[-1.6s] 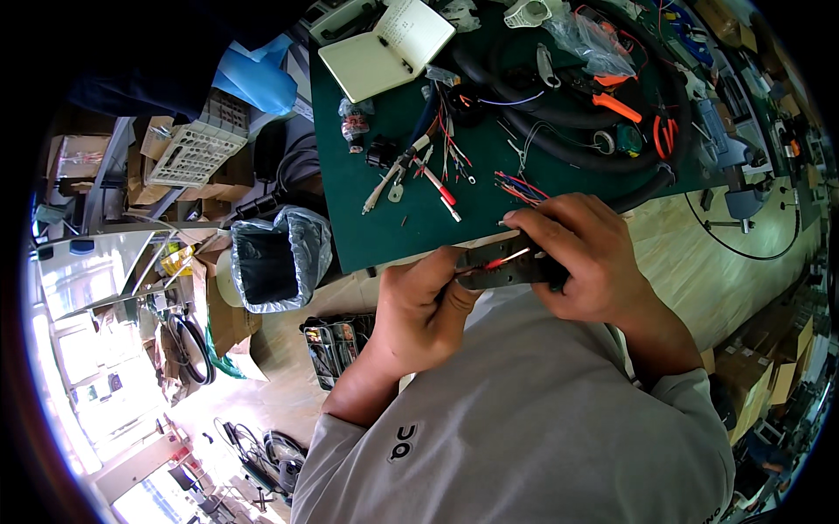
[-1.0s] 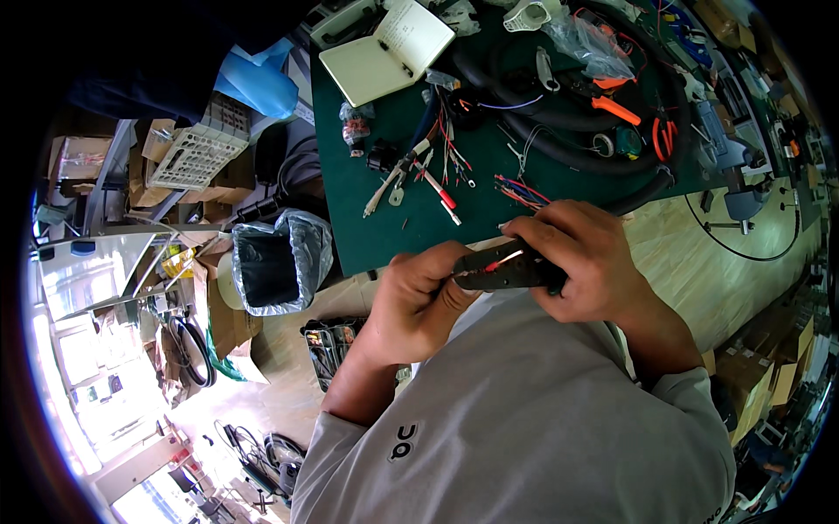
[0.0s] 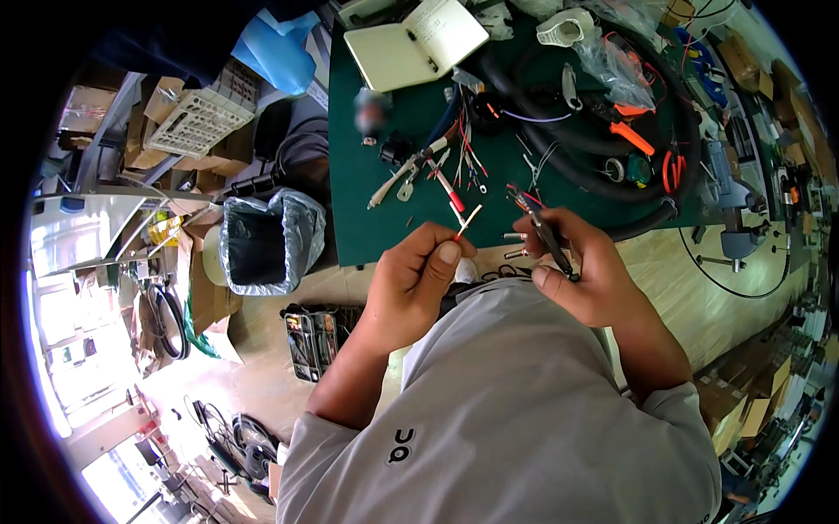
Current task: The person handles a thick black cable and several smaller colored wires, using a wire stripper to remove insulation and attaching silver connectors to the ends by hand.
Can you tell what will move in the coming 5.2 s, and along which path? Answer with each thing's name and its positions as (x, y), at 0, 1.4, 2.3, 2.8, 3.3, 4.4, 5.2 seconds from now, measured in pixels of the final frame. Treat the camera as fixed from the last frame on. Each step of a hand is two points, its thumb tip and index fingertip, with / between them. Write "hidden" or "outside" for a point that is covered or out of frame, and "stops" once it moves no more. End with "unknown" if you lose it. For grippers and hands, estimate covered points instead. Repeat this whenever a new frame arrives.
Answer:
wire stripper with teal handles: (549, 238) (533, 262) (541, 263) (545, 261) (540, 287) (591, 237) (645, 263)
red wire insulation: (458, 236) (478, 266) (486, 270) (489, 267) (503, 286) (542, 238) (525, 246)
long copper wire core: (469, 219) (505, 256) (518, 255) (523, 252) (519, 285) (560, 232) (606, 241)
left hand: (453, 240)/(464, 252) (478, 270)/(480, 263) (484, 271)/(481, 271) (482, 273)/(490, 264) (493, 299)/(491, 283) (534, 249)/(541, 226) (486, 249)/(487, 244)
right hand: (546, 272)/(530, 224) (545, 275)/(527, 224) (551, 280)/(535, 231) (547, 280)/(540, 232) (548, 299)/(539, 245) (584, 259)/(578, 207) (607, 275)/(618, 222)

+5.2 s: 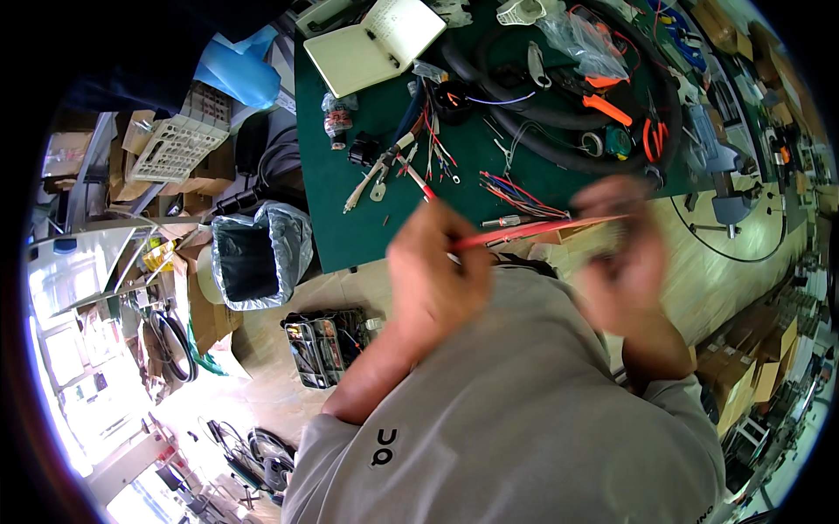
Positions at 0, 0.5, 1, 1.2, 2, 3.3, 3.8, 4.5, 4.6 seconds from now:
wire stripper with teal handles: (621, 242) (587, 200) (573, 230) (569, 235) (556, 250) (560, 241) (565, 240) (570, 233) (570, 233)
red wire insulation: (492, 237) (502, 216) (522, 236) hidden hidden hidden hidden hidden hidden
long copper wire core: (577, 223) (546, 199) (534, 238) (547, 226) (526, 247) (517, 231) (511, 235) (506, 244) (507, 244)
left hand: (452, 244)/(451, 239) (478, 232)/(483, 205) (506, 236)/(504, 236) (508, 243)/(500, 246) (488, 261)/(490, 257) (479, 258)/(483, 254) (470, 263)/(474, 258) (464, 263)/(464, 258) (464, 263)/(464, 258)
right hand: (582, 259)/(586, 201) (577, 229)/(570, 179) (565, 253)/(564, 194) (565, 257)/(564, 197) (562, 270)/(557, 209) (562, 265)/(560, 202) (565, 265)/(560, 202) (571, 255)/(557, 200) (572, 255)/(557, 200)

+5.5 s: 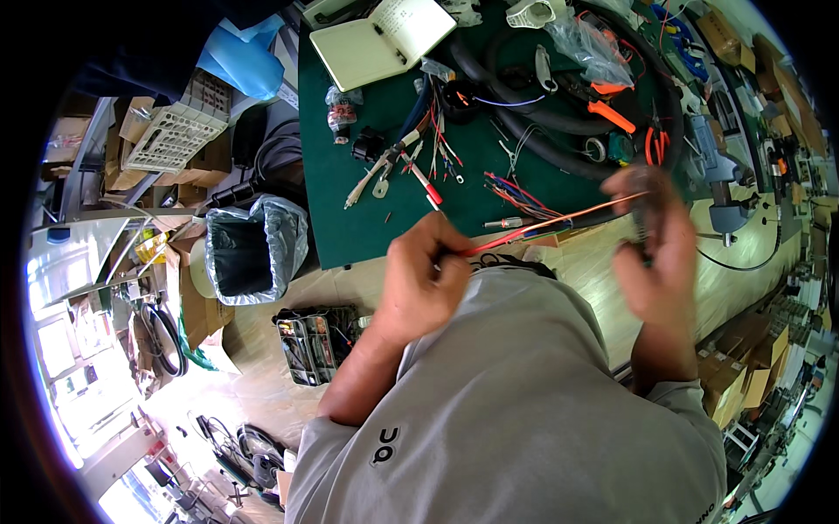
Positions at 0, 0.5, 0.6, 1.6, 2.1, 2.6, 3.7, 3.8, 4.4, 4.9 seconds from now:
wire stripper with teal handles: (642, 216) (651, 198) (645, 207) (703, 191) (516, 235) (504, 254) (466, 268) (460, 267) (440, 255) (437, 250)
red wire insulation: (496, 242) (505, 242) (503, 244) (206, 248) hidden hidden hidden hidden hidden hidden
long copper wire core: (577, 214) (588, 210) (584, 216) (647, 179) (492, 240) (487, 242) (450, 255) (447, 251) (430, 242) (429, 238)
left hand: (452, 256)/(458, 253) (496, 255)/(464, 267) (485, 257)/(457, 277) (214, 263)/(218, 262) (483, 255)/(480, 230) (464, 263)/(469, 250) (445, 264)/(447, 268) (441, 262)/(443, 268) (425, 250)/(429, 258) (423, 245)/(428, 250)
right hand: (629, 251)/(612, 186) (641, 250)/(618, 179) (636, 247)/(621, 184) (682, 228)/(670, 167) (520, 254)/(506, 215) (512, 270)/(493, 223) (475, 282)/(466, 261) (464, 281)/(461, 267) (447, 270)/(451, 267) (443, 267)/(451, 267)

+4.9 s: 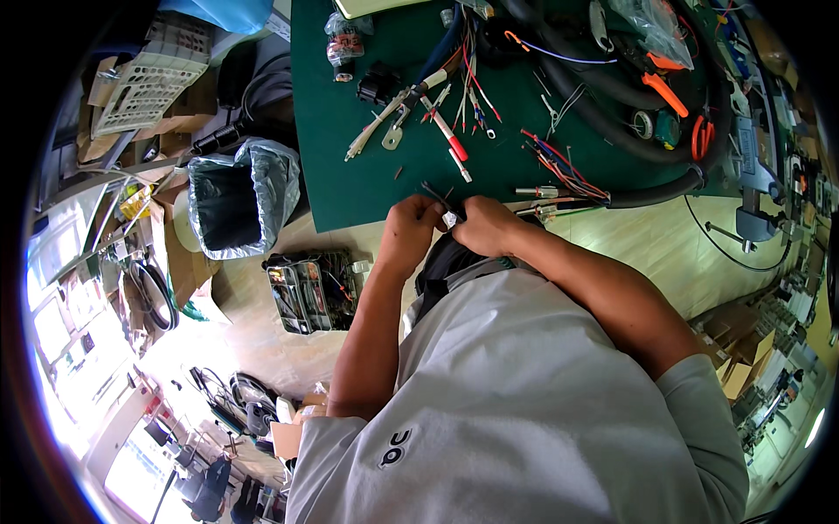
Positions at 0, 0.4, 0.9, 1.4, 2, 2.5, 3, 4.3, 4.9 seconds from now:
wire stripper with teal handles: (454, 210) (452, 208) (446, 200) (436, 190) (617, 129) (607, 124) (607, 123) (645, 175) (628, 164)
long copper wire core: (446, 196) (445, 194) (439, 186) hidden hidden hidden hidden (379, 164) (379, 167)
bunch of thin grey wires: (566, 105) (566, 105) (566, 105) (566, 105) (566, 105) (566, 105) (566, 105) (566, 105) (591, 113)
left hand: (439, 205)/(444, 211) (438, 205)/(442, 212) (430, 197)/(433, 206) (420, 187)/(421, 196) (377, 164)/(374, 162) (374, 165)/(367, 159) (376, 137)/(378, 128) (379, 154)/(375, 156) (421, 193)/(416, 181)
right hand: (460, 231)/(467, 229) (459, 231)/(467, 229) (453, 223)/(464, 225) (443, 212)/(453, 214) (613, 141)/(620, 95) (611, 138)/(616, 105) (617, 139)/(613, 102) (665, 174)/(661, 157) (614, 115)/(612, 91)

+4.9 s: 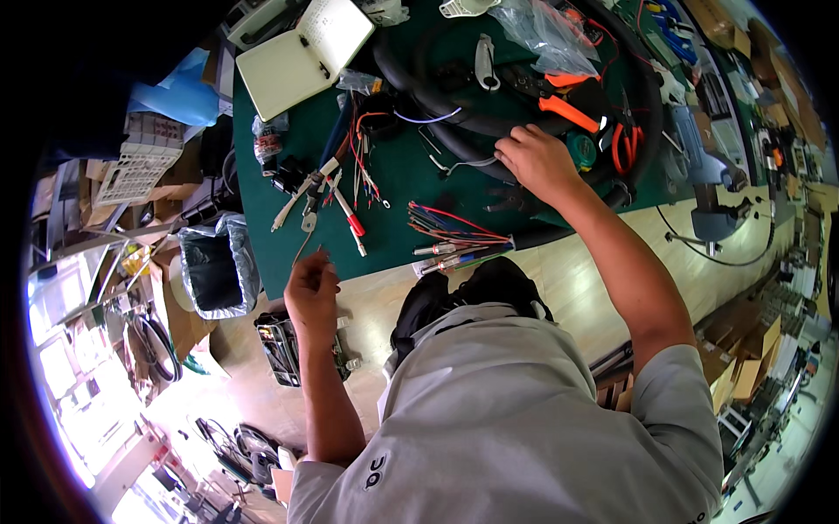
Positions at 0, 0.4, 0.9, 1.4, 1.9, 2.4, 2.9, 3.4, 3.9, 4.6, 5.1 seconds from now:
bunch of thin grey wires: (475, 162) (539, 93) (663, 16) outside hidden outside hidden hidden hidden hidden hidden
left hand: (329, 267)/(326, 257) (382, 267)/(380, 264) (414, 246)/(411, 245) (457, 196)/(457, 197) (533, 230)/(528, 231) (538, 266)/(536, 268) (544, 248)/(540, 250) (553, 276)/(549, 276) (541, 322)/(535, 323) (483, 317)/(477, 320) (477, 308)/(475, 310)
right hand: (505, 155)/(497, 132) (588, 62)/(583, 78) (707, 26)/(688, 22) unknown

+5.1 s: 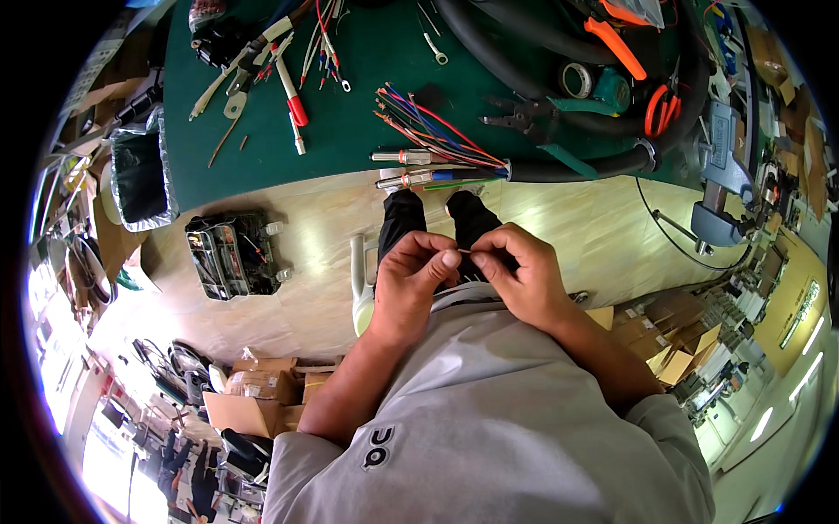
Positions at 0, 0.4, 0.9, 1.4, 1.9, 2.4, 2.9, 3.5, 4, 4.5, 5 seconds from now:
short copper wire piece: (464, 250) (478, 231) (469, 226) (474, 224) (482, 219) (508, 210) (459, 30) (535, 25) hidden hidden hidden
silver connector pin: (296, 134) (296, 134) (294, 131) (349, 212) (383, 213) (391, 212) (375, 228) (373, 234) (541, 253) (579, 241) (533, 284)
thin black wire: hidden hidden hidden hidden hidden hidden hidden hidden (689, 258) (651, 262) (576, 238)
left hand: (450, 251)/(446, 251) (373, 208)/(373, 213) (301, 143)/(288, 150) (355, 210)/(354, 216) (389, 209)/(389, 205) (393, 206)/(398, 202) (377, 222)/(380, 216) (373, 226)/(377, 220) (521, 232)/(537, 222) (557, 226)/(560, 208) (521, 269)/(517, 246)
right hand: (477, 257)/(481, 250) (487, 237)/(490, 228) (478, 231)/(482, 223) (485, 230)/(490, 223) (491, 224)/(497, 218) (509, 215)/(515, 209) (467, 29)/(474, 24) (543, 33)/(551, 30) (727, 238)/(722, 226) (680, 279)/(679, 272) (627, 229)/(625, 222)

